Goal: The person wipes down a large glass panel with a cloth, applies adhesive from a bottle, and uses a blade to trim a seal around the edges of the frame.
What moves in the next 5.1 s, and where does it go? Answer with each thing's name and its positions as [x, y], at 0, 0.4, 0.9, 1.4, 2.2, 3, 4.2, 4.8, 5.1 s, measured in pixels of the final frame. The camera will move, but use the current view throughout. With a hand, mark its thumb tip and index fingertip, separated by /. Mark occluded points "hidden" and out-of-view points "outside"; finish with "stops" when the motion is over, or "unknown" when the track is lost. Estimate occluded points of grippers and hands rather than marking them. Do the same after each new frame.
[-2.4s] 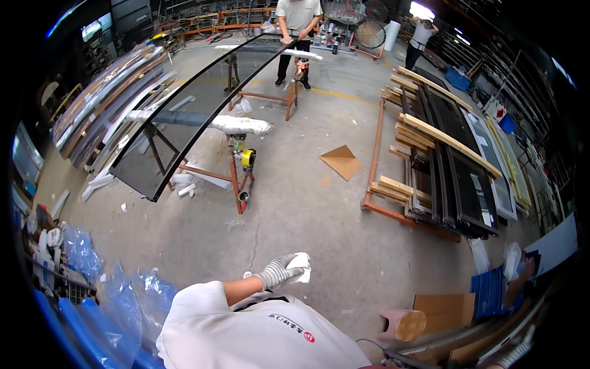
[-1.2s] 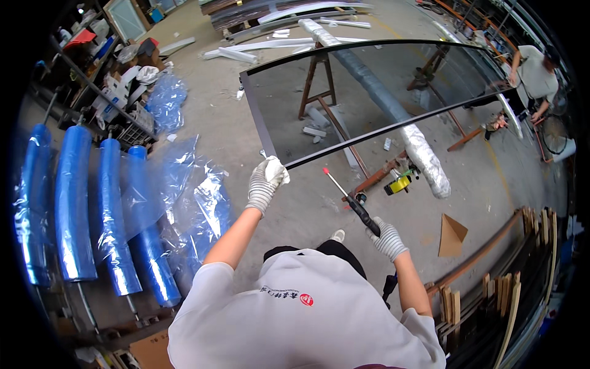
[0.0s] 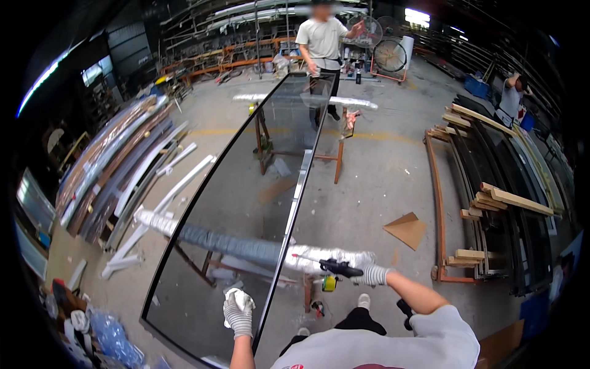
white cloth: [239, 300] [252, 260] [247, 268] [271, 210] [308, 149] [299, 123] stops
black air blow gun with blue hose: [337, 268] [400, 232] [407, 228] [382, 177] [330, 133] [384, 143] hidden [325, 198] [342, 123]
left hand: [249, 300]/[234, 292] [277, 268]/[248, 253] [251, 268]/[247, 267] [280, 217]/[270, 206] [315, 154]/[309, 147] [309, 128]/[298, 126] [337, 203]/[339, 209] [329, 205]/[331, 212] [338, 135]/[337, 138]
right hand: [351, 280]/[355, 276] [406, 247]/[406, 245] [417, 237]/[414, 235] [392, 185]/[391, 185] [339, 134]/[341, 134] [384, 147]/[387, 149] [386, 157]/[389, 161] [365, 145]/[369, 148] [341, 126]/[336, 130]

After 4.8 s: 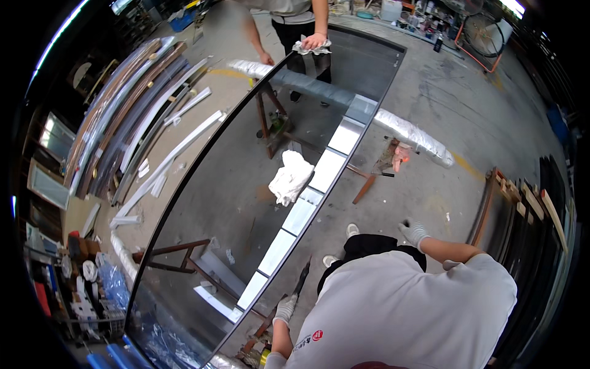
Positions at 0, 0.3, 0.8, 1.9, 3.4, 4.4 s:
black air blow gun with blue hose: [301, 281] [365, 211] [362, 142] [350, 64] [285, 136] outside
left hand: [298, 298]/[298, 303] [337, 249]/[338, 242] [301, 249]/[293, 241] [331, 216]/[326, 216] [337, 225]/[331, 229] [366, 362]/[364, 364]
right hand: [397, 226]/[402, 225] [352, 235]/[349, 216] [345, 150]/[341, 152] [347, 60]/[341, 64] [293, 123]/[300, 145] outside/[315, 368]

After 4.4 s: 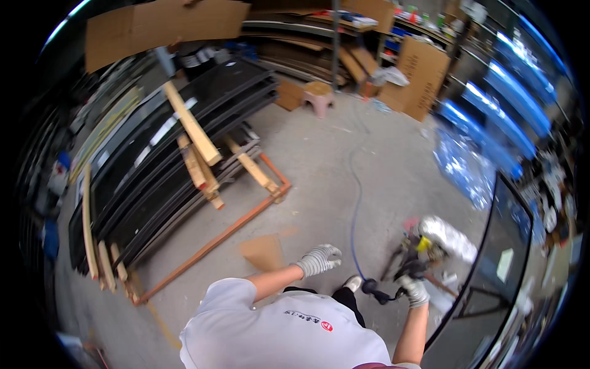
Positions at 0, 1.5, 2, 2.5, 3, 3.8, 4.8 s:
black air blow gun with blue hose: [411, 268] [387, 41] outside hidden hidden hidden hidden
left hand: [337, 261]/[337, 252] [318, 104]/[315, 106] [318, 107]/[316, 112] [343, 105]/[344, 112] [375, 132]/[375, 139] [373, 177]/[372, 186] [357, 315]/[356, 316]
right hand: [399, 284]/[395, 276] [380, 40]/[382, 36] outside unknown

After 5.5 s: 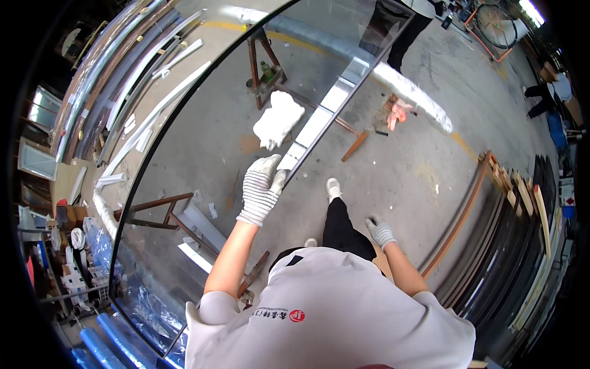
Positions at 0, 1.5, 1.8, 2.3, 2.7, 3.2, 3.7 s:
white cloth: [278, 119] [280, 158] [247, 194] [294, 121] [334, 106] [290, 143] [305, 118]
left hand: [284, 173]/[279, 157] [291, 185]/[296, 168] [257, 211]/[260, 200] [284, 121]/[299, 115] [287, 150]/[293, 148] [230, 163]/[230, 160] [226, 171]/[223, 168]
right hand: [366, 221]/[367, 218] [372, 185]/[371, 183] [354, 169]/[353, 170] [325, 111]/[317, 111] [339, 110]/[343, 92] [297, 144]/[288, 148] [315, 120]/[310, 117]

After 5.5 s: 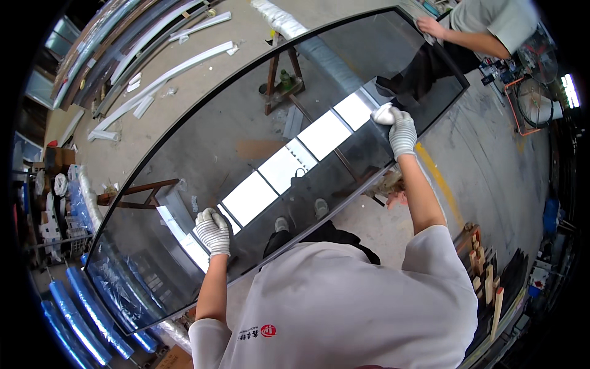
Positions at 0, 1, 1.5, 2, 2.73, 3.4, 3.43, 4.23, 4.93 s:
white cloth: [384, 114] [354, 53] [382, 86] [387, 104] [368, 134] [446, 84] [444, 80] [436, 79] [313, 134]
left hand: [214, 216]/[213, 214] [209, 221]/[209, 219] [199, 217]/[194, 215] [248, 179]/[243, 175] [290, 155]/[287, 144] [317, 127]/[310, 106] [319, 126]/[311, 105] [326, 125]/[316, 106] [268, 212]/[256, 189]
right hand: [386, 118]/[386, 115] [351, 64]/[349, 59] [383, 97]/[380, 92] [391, 118]/[389, 104] [368, 149]/[371, 134] [443, 85]/[440, 81] [442, 81]/[440, 77] [436, 86]/[438, 76] [320, 148]/[317, 129]

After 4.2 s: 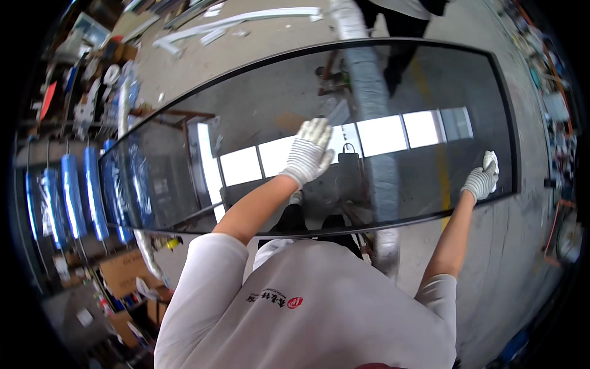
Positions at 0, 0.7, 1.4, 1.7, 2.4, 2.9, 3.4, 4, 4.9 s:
white cloth: [490, 163] [309, 155] [231, 222] [246, 203] [185, 217] [192, 220] [147, 215] [131, 206] [111, 209]
left hand: [329, 152]/[329, 128] [240, 199]/[239, 176] [185, 220]/[175, 209] [192, 246]/[179, 235] [182, 247]/[174, 236] [180, 261]/[173, 253] [190, 288]/[185, 284] [166, 299]/[165, 296] [132, 267]/[133, 264]
right hand: [484, 170]/[493, 160] [310, 172]/[315, 153] [240, 231]/[231, 229] [261, 210]/[248, 202] [194, 225]/[185, 221] [201, 227]/[190, 224] [155, 218]/[145, 217] [134, 208]/[129, 205] [111, 213]/[112, 209]

